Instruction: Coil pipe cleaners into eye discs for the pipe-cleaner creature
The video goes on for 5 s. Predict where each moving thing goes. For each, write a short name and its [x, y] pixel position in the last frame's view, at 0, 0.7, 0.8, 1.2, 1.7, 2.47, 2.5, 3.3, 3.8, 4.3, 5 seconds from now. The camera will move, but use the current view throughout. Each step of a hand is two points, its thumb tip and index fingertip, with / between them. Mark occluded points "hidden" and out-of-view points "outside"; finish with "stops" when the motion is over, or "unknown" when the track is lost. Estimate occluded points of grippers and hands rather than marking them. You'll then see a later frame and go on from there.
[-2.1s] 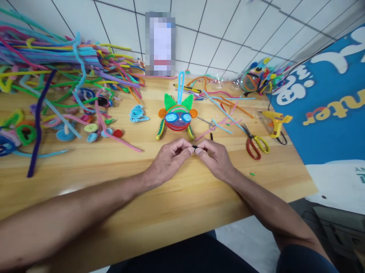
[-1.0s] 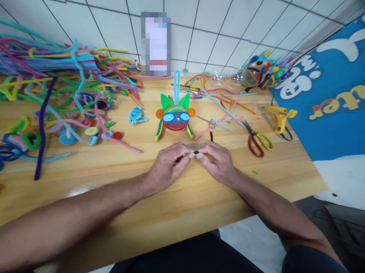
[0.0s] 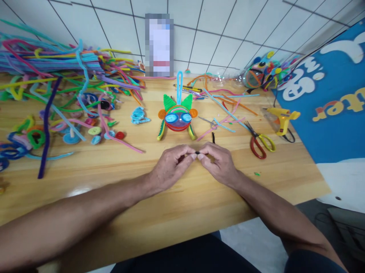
right hand: [200, 154]/[201, 161] [198, 154]/[201, 161] [198, 155]/[202, 162] [197, 154]/[200, 156] [198, 156]/[198, 153] [199, 157]/[199, 157] stops

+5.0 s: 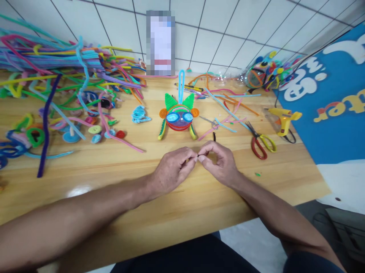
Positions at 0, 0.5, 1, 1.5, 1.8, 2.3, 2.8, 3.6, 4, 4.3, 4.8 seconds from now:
right hand: [200, 155]/[201, 158] [200, 157]/[200, 157] [201, 156]/[202, 158] [201, 156]/[201, 158] [199, 156]/[199, 154] [199, 156]/[200, 156] [201, 153]/[201, 150] [201, 154]/[200, 149] [201, 153]/[200, 153] [200, 153]/[201, 157] [201, 155]/[203, 158]

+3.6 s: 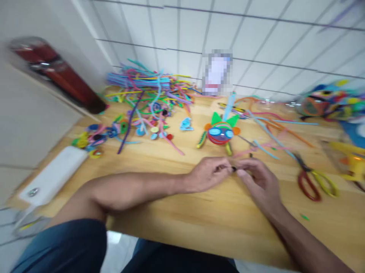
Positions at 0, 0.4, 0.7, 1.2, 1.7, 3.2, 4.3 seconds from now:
black pipe cleaner coil: [234, 169] [234, 168] [234, 168] [234, 170] [234, 170] [233, 170] [257, 160]
right hand: [237, 171]/[237, 166] [237, 170]/[236, 170] [236, 169]/[236, 173] [237, 171]/[238, 175] [239, 170]/[237, 173] [237, 171]/[237, 175] [261, 160]/[264, 165]

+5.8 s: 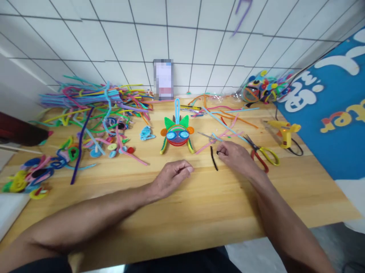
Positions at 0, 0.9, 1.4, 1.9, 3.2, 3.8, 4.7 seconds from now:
left hand: [191, 169]/[189, 177] [193, 173]/[191, 179] [194, 174]/[192, 181] [193, 176]/[190, 181] [193, 176]/[191, 183] [196, 182]/[194, 187] [198, 182]/[193, 186]
right hand: [222, 154]/[219, 154] [219, 147]/[215, 149] [211, 153]/[208, 154] [234, 137]/[231, 136] [241, 133]/[234, 138] [237, 135]/[232, 138] [235, 137]/[231, 141]

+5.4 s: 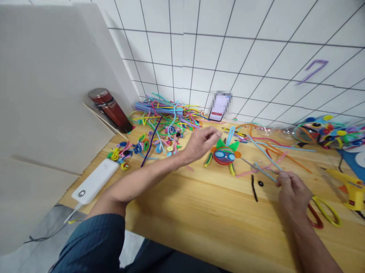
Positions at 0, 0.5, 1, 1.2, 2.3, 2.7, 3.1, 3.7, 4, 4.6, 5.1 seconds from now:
left hand: [220, 132]/[216, 141] [168, 102]/[173, 100] [176, 115]/[177, 105] [176, 116]/[177, 109] [175, 119]/[178, 111] [173, 119]/[176, 110] [174, 120]/[176, 110] [174, 119]/[176, 110] [176, 119]/[175, 110] [174, 119]/[175, 110] [172, 116]/[174, 111]

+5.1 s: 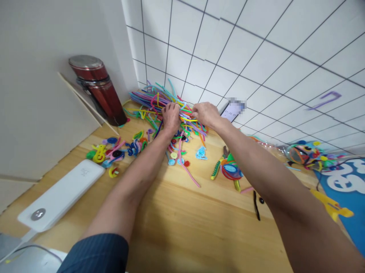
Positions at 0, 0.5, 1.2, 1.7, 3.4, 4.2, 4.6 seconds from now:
red pipe cleaner: hidden hidden hidden hidden [271, 215] [262, 222] [255, 205]
left hand: [178, 115]/[181, 110] [178, 115]/[181, 108] [183, 117]/[181, 108] [184, 117]/[181, 108] [207, 71]/[204, 73] [271, 237]/[253, 232] [262, 209]/[248, 205]
right hand: [194, 114]/[193, 113] [192, 114]/[194, 113] [194, 113]/[194, 110] [197, 111]/[194, 111] [348, 256]/[337, 256] [294, 250]/[290, 251] [270, 253]/[266, 250]

